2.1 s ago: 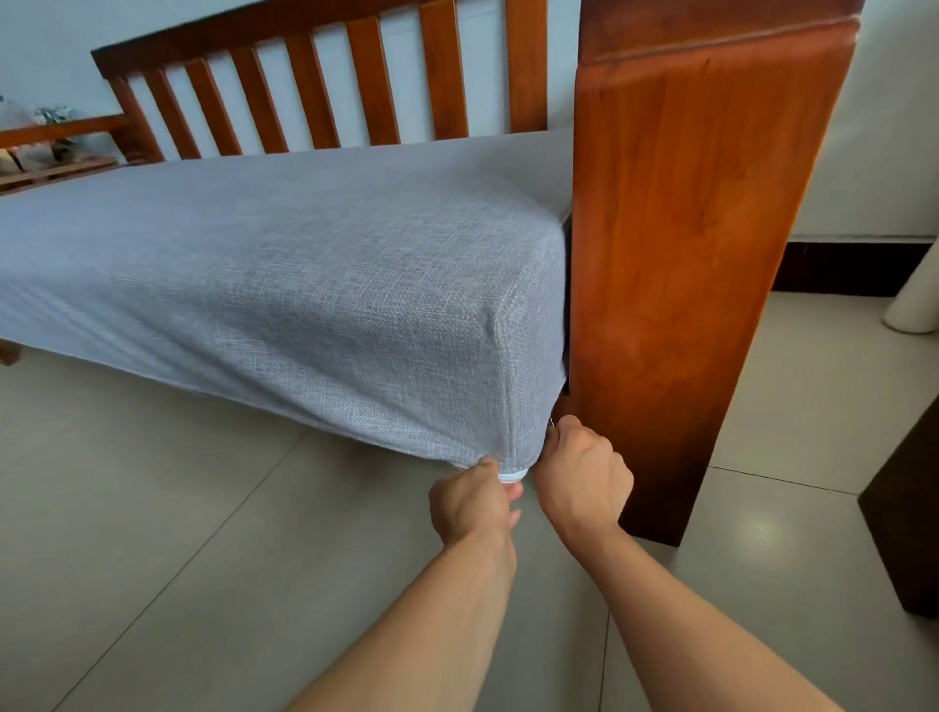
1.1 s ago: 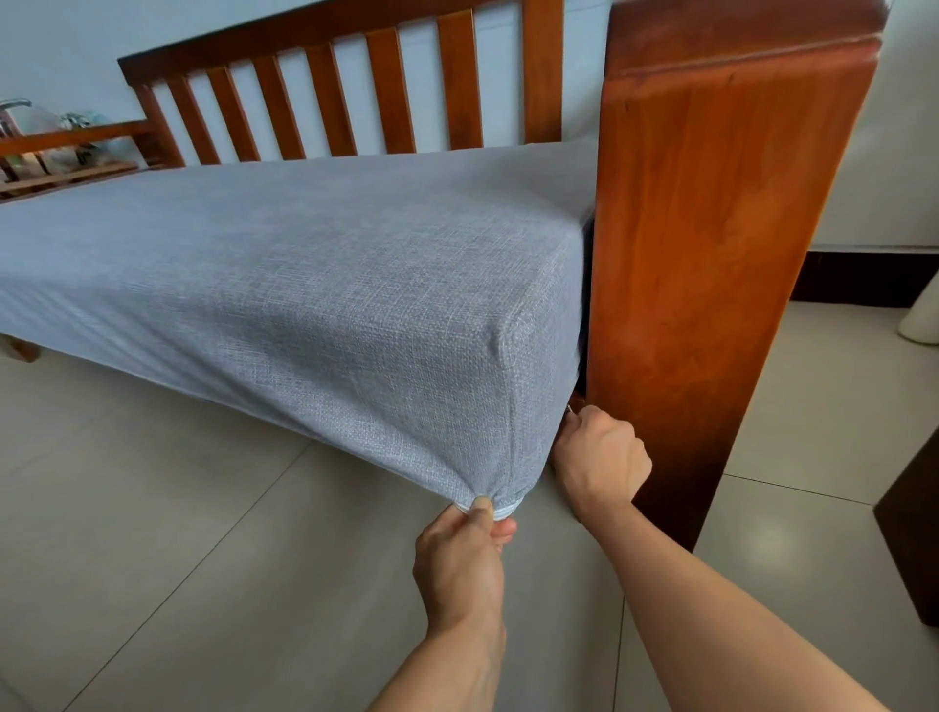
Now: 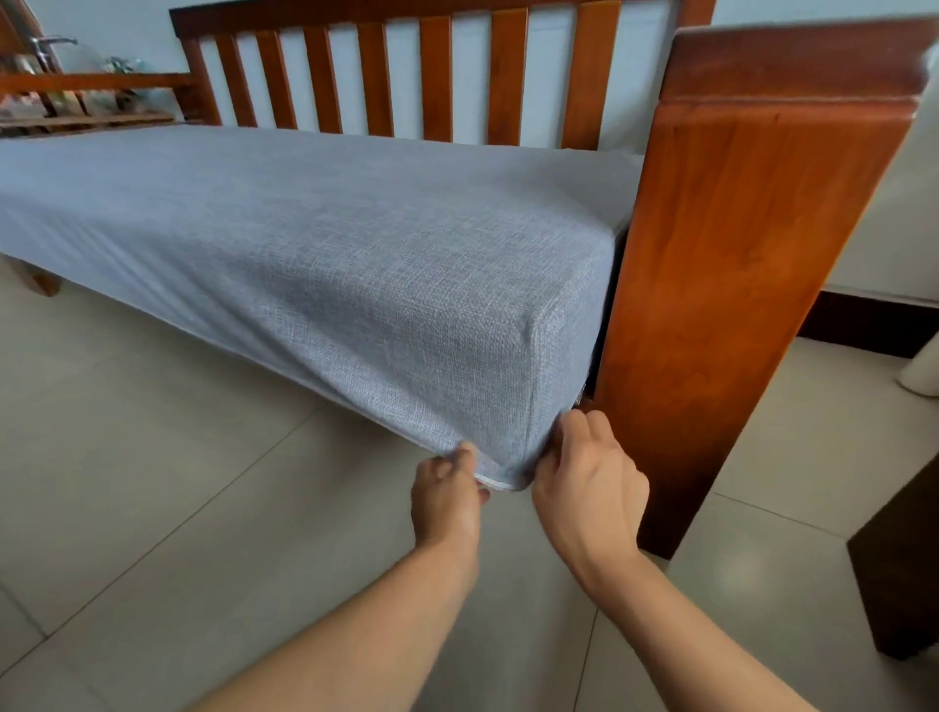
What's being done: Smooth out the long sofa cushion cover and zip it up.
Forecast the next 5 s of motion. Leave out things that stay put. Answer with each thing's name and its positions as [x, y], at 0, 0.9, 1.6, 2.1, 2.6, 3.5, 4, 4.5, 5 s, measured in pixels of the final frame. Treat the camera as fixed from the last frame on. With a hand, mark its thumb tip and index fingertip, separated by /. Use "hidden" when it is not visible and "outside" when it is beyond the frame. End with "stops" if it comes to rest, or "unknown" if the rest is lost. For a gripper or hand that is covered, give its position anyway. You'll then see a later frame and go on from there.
long grey sofa cushion with fabric cover: [323, 242] [293, 232] [302, 134] [307, 112] [249, 127] [212, 118] [154, 129] [183, 135] [171, 139]
left hand: [462, 441]/[473, 457] [302, 363]/[342, 382] [262, 286]/[232, 285] [332, 250]/[325, 211] [286, 219]/[279, 190] [176, 192]/[171, 172] [94, 184]/[111, 169] [112, 185]/[138, 168] [77, 182]/[126, 155]
right hand: [562, 459]/[563, 452] [417, 424]/[416, 397] [343, 285]/[339, 291] [363, 259]/[402, 191] [324, 207]/[366, 184] [157, 199]/[199, 160] [65, 191]/[133, 157] [95, 180]/[171, 159] [81, 191]/[149, 151]

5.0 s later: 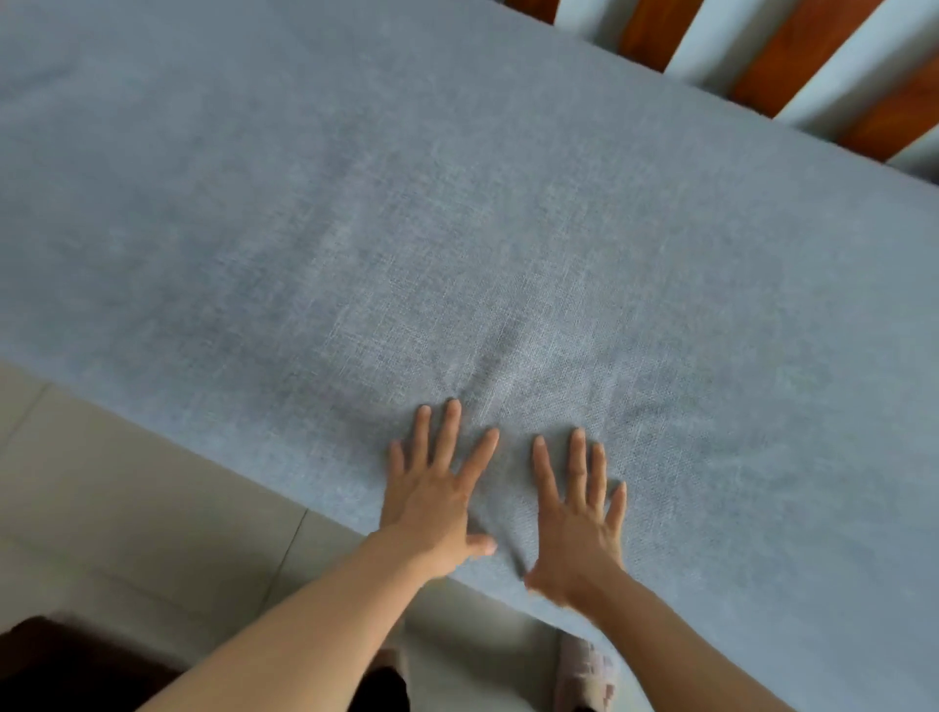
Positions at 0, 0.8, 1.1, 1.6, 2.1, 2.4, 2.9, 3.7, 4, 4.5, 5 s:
long grey sofa cushion with fabric cover: [499, 308] [562, 309] [584, 285] [645, 286] [795, 301] [849, 301] [721, 226] [312, 123] [229, 101] [182, 89] [198, 89]
left hand: [496, 535]/[493, 419] [432, 475]/[507, 392] [442, 445]/[519, 363] [587, 399]/[601, 342] [794, 426]/[830, 366] [901, 418]/outside [725, 260]/[714, 198] [241, 167]/[222, 104] [154, 148]/[130, 85] [96, 139]/[25, 60] [110, 246]/[78, 174]
right hand: [509, 549]/[553, 430] [548, 505]/[570, 405] [549, 475]/[582, 373] [623, 428]/[674, 364] [891, 459]/outside outside [728, 296]/[725, 267] [266, 172]/[271, 115] [190, 135]/[202, 75] [84, 98]/[76, 34] [133, 240]/[153, 205]

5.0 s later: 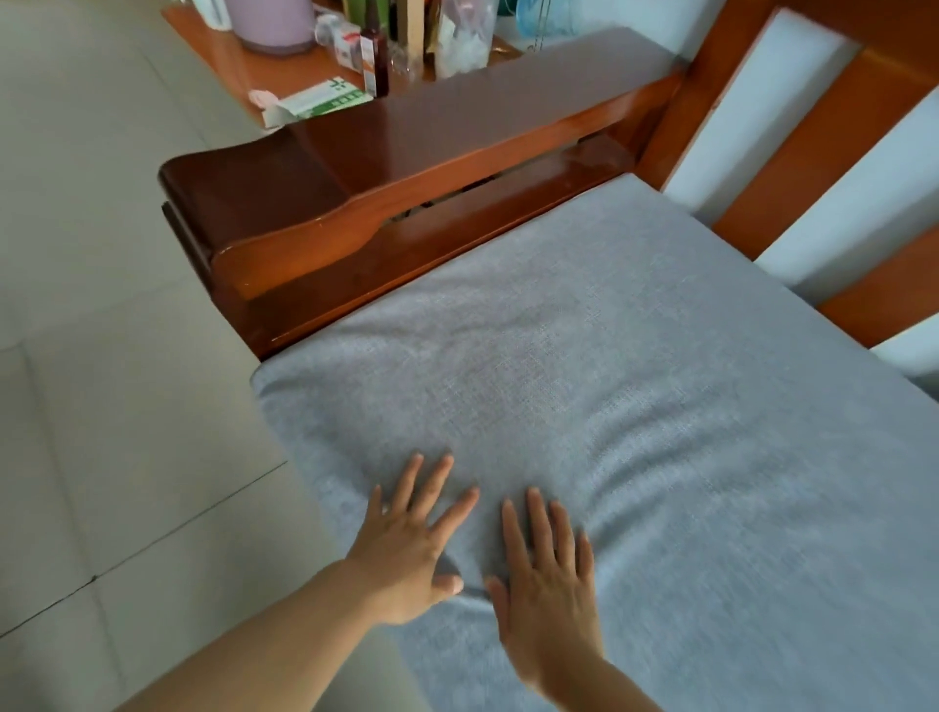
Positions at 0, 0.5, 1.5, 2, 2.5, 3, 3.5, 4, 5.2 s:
long grey sofa cushion with fabric cover: [646, 470] [738, 578] [615, 402] [619, 327] [665, 295] [634, 306] [561, 343] [554, 439] outside
left hand: [465, 571]/[477, 477] outside/[611, 631] [506, 378]/[524, 333] [513, 317]/[516, 286] [593, 252]/[585, 219] [548, 283]/[544, 245] [392, 381]/[408, 327] [291, 463]/[325, 389] outside
right hand: [489, 574]/[511, 518] outside/[628, 671] [540, 359]/[584, 347] [520, 274]/[553, 249] [598, 214]/[615, 192] [569, 224]/[587, 202] [420, 306]/[453, 273] [311, 435]/[340, 389] outside

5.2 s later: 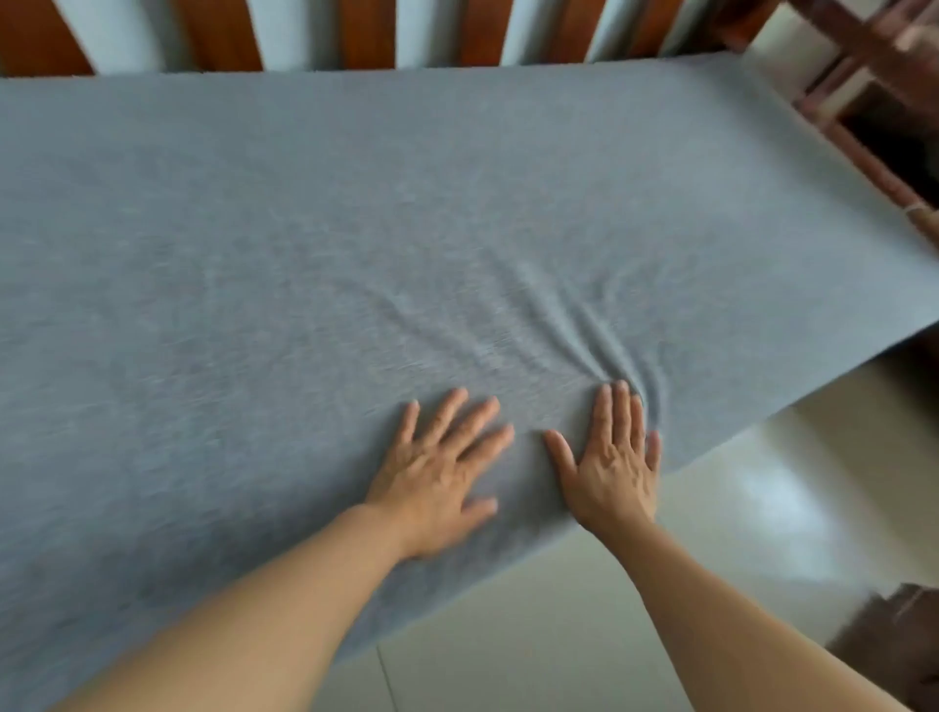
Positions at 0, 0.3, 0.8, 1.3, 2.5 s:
long grey sofa cushion with fabric cover: [381, 301] [463, 284] [524, 267] [490, 226] [749, 199]
left hand: [502, 503]/[518, 432] [532, 411]/[533, 337] [649, 458]/[671, 399] [541, 351]/[548, 283] [811, 249]/[794, 213]
right hand: [551, 426]/[608, 385] [604, 372]/[640, 332] [721, 411]/[753, 372] [600, 336]/[613, 285] [855, 243]/[866, 219]

